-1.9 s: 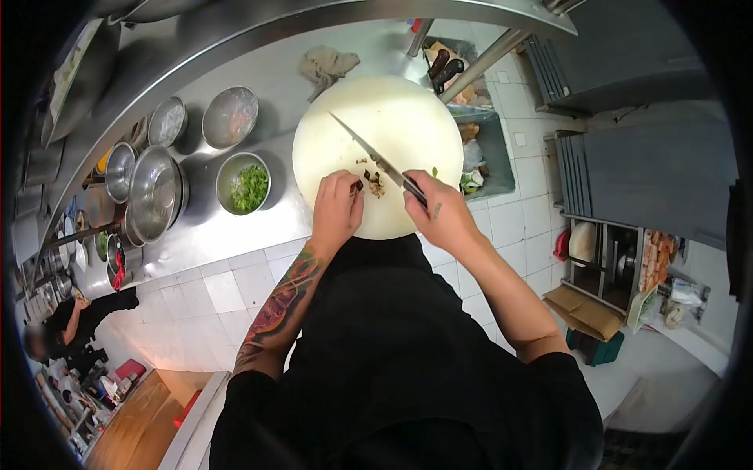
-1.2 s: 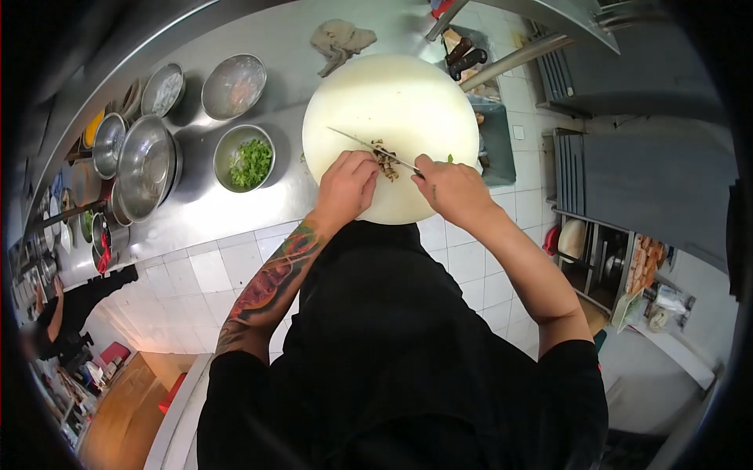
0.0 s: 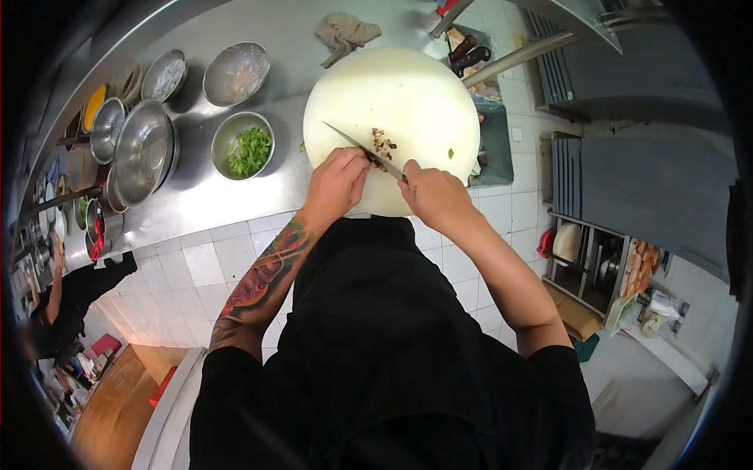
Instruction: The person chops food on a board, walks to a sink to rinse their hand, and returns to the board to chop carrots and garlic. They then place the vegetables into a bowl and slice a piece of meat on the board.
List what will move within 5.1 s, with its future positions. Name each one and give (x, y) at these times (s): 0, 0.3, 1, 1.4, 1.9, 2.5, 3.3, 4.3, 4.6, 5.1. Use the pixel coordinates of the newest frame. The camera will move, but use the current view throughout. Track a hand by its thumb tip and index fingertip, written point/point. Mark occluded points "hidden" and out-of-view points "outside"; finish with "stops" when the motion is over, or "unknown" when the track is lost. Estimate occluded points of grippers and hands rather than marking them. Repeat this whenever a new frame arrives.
chef's knife with black handle: (372, 155) (371, 158) (381, 153) (366, 165) (356, 167) (362, 173) (405, 177) (442, 172) (384, 179) (388, 128)
dark mushroom pieces: (379, 149) (379, 148) (372, 156) (377, 157) (374, 156) (373, 161) (382, 148) (394, 165) (340, 161) (247, 160)
left hand: (363, 168)/(367, 161) (360, 168)/(363, 165) (355, 172)/(355, 166) (353, 173)/(357, 170) (347, 175)/(350, 170) (346, 183)/(349, 177) (399, 201)/(407, 167) (388, 144)/(372, 109) (388, 143)/(380, 111) (217, 127)/(199, 117)
right hand: (405, 182)/(418, 178) (403, 186)/(416, 181) (405, 180)/(417, 176) (398, 189)/(406, 181) (391, 190)/(399, 180) (395, 194)/(401, 186) (424, 207)/(423, 189) (456, 193)/(451, 195) (376, 192)/(373, 190) (397, 167)/(399, 147)

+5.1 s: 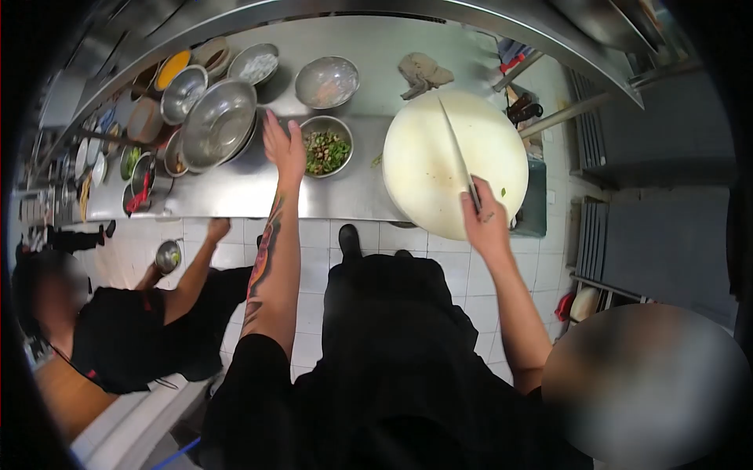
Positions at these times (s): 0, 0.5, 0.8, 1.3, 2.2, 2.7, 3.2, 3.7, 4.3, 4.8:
chef's knife with black handle: (461, 157) (451, 178) hidden hidden hidden hidden hidden hidden hidden hidden
left hand: (305, 122)/(286, 110) (269, 354)/(263, 347) (228, 407)/(223, 406) (230, 393)/(234, 393) (111, 339)/(112, 337) (134, 332)/(135, 330) (80, 271)/(79, 265) (83, 253)/(85, 250) (67, 206)/(69, 204) (61, 217)/(60, 214)
right hand: (464, 191)/(467, 176) (424, 216)/(424, 198) (317, 299)/(311, 293) (234, 269)/(239, 264) (183, 276)/(183, 282) (79, 238)/(79, 234) (85, 221)/(85, 212) (67, 199)/(71, 201) (97, 133)/(99, 133) (94, 134)/(96, 136)

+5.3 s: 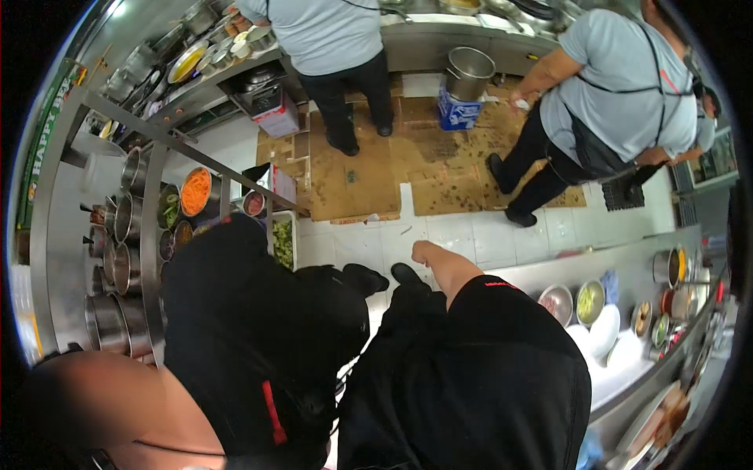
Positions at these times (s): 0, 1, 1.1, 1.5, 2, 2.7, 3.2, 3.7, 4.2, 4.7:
handful of carrot strips: hidden hidden hidden hidden hidden hidden hidden (191, 211) (343, 187) (401, 217)
left hand: (255, 396)/(246, 391) (383, 293)/(376, 293) (339, 256)/(340, 257) (191, 209)/(188, 214) (198, 205)/(190, 208) (194, 204)/(187, 212) (179, 213)/(177, 216) (183, 219)/(182, 213) (322, 194)/(329, 195) (381, 231)/(389, 228)
right hand: (419, 254)/(421, 257) (382, 161)/(377, 161) (374, 149)/(370, 149) (351, 136)/(347, 137) (318, 123)/(313, 125) (335, 108)/(329, 111) (335, 108)/(329, 111) (282, 139)/(279, 146) (325, 158)/(327, 163) (349, 211)/(346, 214)

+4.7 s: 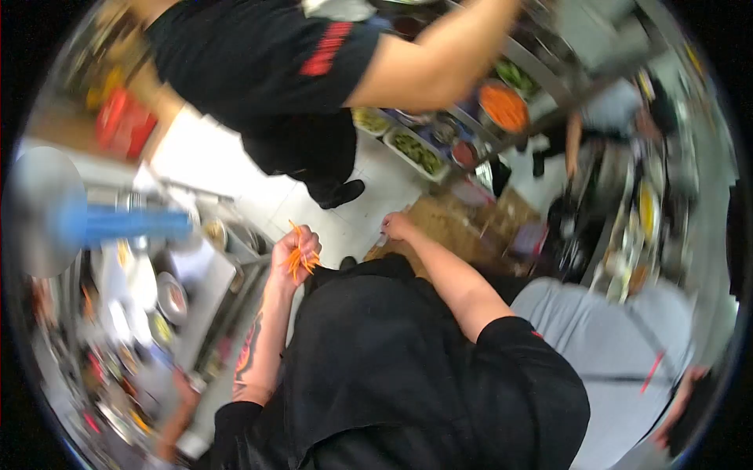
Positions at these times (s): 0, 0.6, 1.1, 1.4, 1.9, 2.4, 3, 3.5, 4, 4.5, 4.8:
handful of carrot strips: (300, 256) (305, 296) (312, 290) (304, 288) (315, 273) (308, 267) (307, 263) (295, 202) (189, 132) (126, 109) (107, 145)
handful of white meat pieces: hidden hidden hidden hidden hidden hidden (385, 77) (368, 81) (189, 64) (136, 68) (91, 108)
left hand: (304, 232)/(301, 239) (293, 282)/(294, 288) (304, 275)/(304, 280) (295, 274)/(298, 280) (309, 263)/(312, 269) (301, 257)/(304, 263) (300, 253)/(302, 258) (289, 192)/(291, 197) (185, 124)/(186, 127) (123, 107)/(122, 109) (103, 148)/(103, 147)
right hand: (384, 226)/(385, 222) (409, 210)/(408, 209) (381, 191)/(381, 189) (379, 165)/(379, 164) (394, 82)/(398, 77) (386, 87)/(386, 82) (380, 71)/(380, 70) (370, 73)/(365, 74) (189, 54)/(188, 55) (133, 64)/(130, 67) (87, 108)/(87, 107)

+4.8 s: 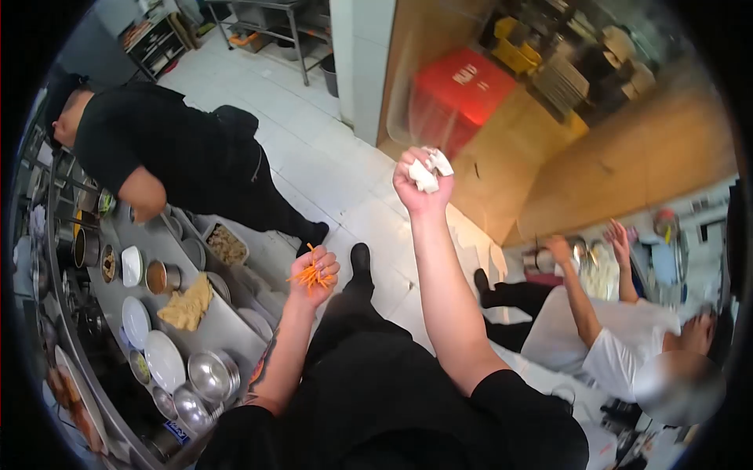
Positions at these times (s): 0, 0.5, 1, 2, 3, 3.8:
handful of carrot strips: (313, 274) (274, 73) (222, 76) hidden (168, 13) (175, 10)
handful of white meat pieces: (427, 172) (310, 9) (234, 13) hidden outside outside
left hand: (315, 248)/(313, 255) (275, 61)/(272, 64) (213, 73)/(214, 75) (159, 70)/(159, 77) (170, 11)/(169, 12) (177, 8)/(176, 9)
right hand: (436, 148)/(436, 152) (312, 7)/(307, 4) (230, 9)/(229, 12) outside outside outside

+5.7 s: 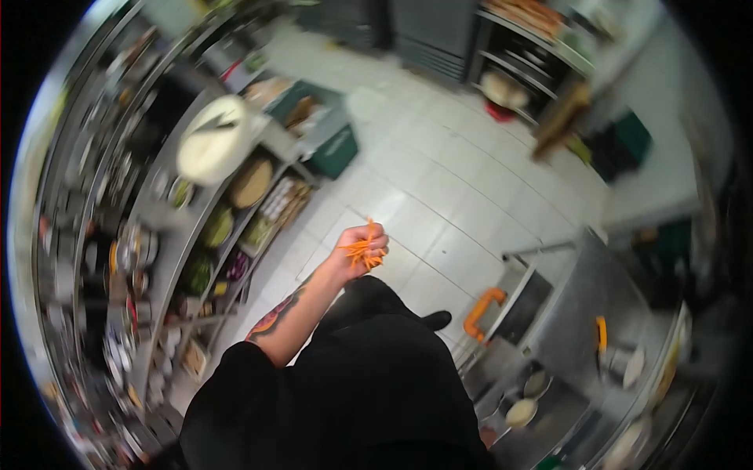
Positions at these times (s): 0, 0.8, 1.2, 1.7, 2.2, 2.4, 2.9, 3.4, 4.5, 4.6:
chef's knife with black handle: (215, 122) (215, 122) (215, 122) (215, 122) (213, 126) (209, 122) (227, 109) (224, 117) stops
handful of carrot strips: (365, 249) (192, 177) (202, 147) (198, 136) stops
handful of white meat pieces: hidden hidden (203, 140) (184, 141) (196, 142) (197, 142) (203, 142) stops
left hand: (374, 229)/(370, 233) (181, 165)/(183, 165) (192, 138)/(191, 142) (179, 129)/(182, 127) (212, 146)/(206, 144) (210, 148)/(205, 145) (212, 144)/(202, 142) (203, 156)/(200, 155) stops
right hand: (483, 428)/(487, 424) (398, 139)/(404, 137) (210, 147)/(207, 149) (201, 101)/(198, 104) (223, 131)/(215, 121) (219, 116)/(212, 113) (235, 95)/(232, 96) (232, 102)/(226, 102) (233, 107)/(225, 108) (234, 107)/(226, 108)

